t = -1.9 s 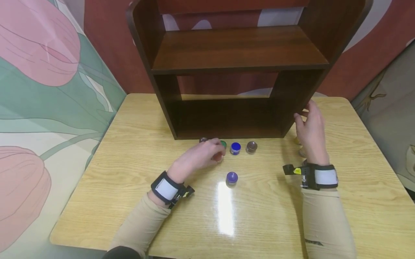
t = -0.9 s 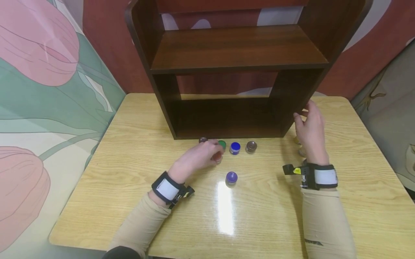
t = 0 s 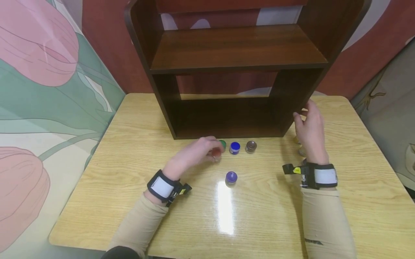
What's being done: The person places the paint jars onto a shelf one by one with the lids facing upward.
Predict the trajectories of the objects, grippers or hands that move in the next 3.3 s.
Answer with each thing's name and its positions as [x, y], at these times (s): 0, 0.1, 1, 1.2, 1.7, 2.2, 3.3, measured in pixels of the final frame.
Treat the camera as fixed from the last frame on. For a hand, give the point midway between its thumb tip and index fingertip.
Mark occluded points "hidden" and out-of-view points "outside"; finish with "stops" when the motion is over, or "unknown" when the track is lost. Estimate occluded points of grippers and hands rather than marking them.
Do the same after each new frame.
paint jar with red-orange lid: [216, 153] [216, 151] [218, 140] [217, 138] [215, 132] [213, 126] [207, 119]
left hand: [222, 158] [222, 156] [222, 142] [221, 140] [219, 133] [217, 127] [210, 119]

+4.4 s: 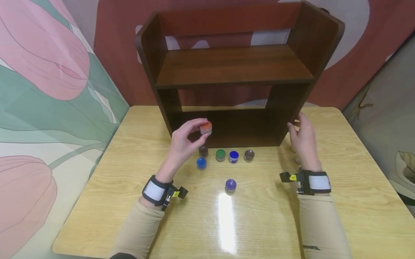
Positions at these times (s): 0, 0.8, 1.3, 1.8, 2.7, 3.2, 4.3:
paint jar with red-orange lid: [206, 128] [204, 125] [206, 124] [204, 124] [196, 112] [192, 103] [181, 79]
left hand: [209, 129] [208, 125] [209, 125] [207, 124] [199, 112] [194, 104] [184, 78]

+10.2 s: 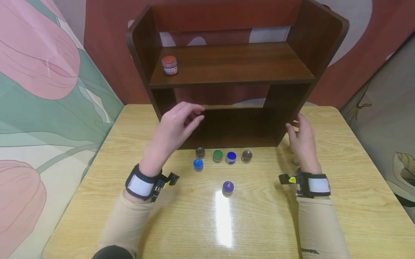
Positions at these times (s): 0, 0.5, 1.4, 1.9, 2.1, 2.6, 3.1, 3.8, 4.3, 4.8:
paint jar with green lid: [217, 156] [217, 156] [217, 156] [218, 157] [218, 157] [219, 156] [218, 155] [219, 155] [221, 151] [222, 146]
left hand: [205, 115] [207, 145] [221, 155] [222, 157] [222, 156] [221, 153] [221, 153] [224, 152] [227, 152] [228, 146]

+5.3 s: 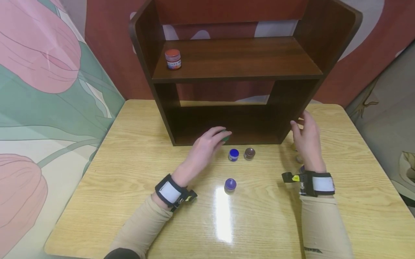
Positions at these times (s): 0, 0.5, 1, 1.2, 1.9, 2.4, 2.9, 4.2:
paint jar with green lid: [224, 138] [222, 132] [220, 129] [219, 127] [220, 120] [219, 110] [220, 96] [211, 69]
left hand: [229, 138] [228, 134] [226, 129] [225, 128] [225, 120] [225, 109] [225, 97] [217, 67]

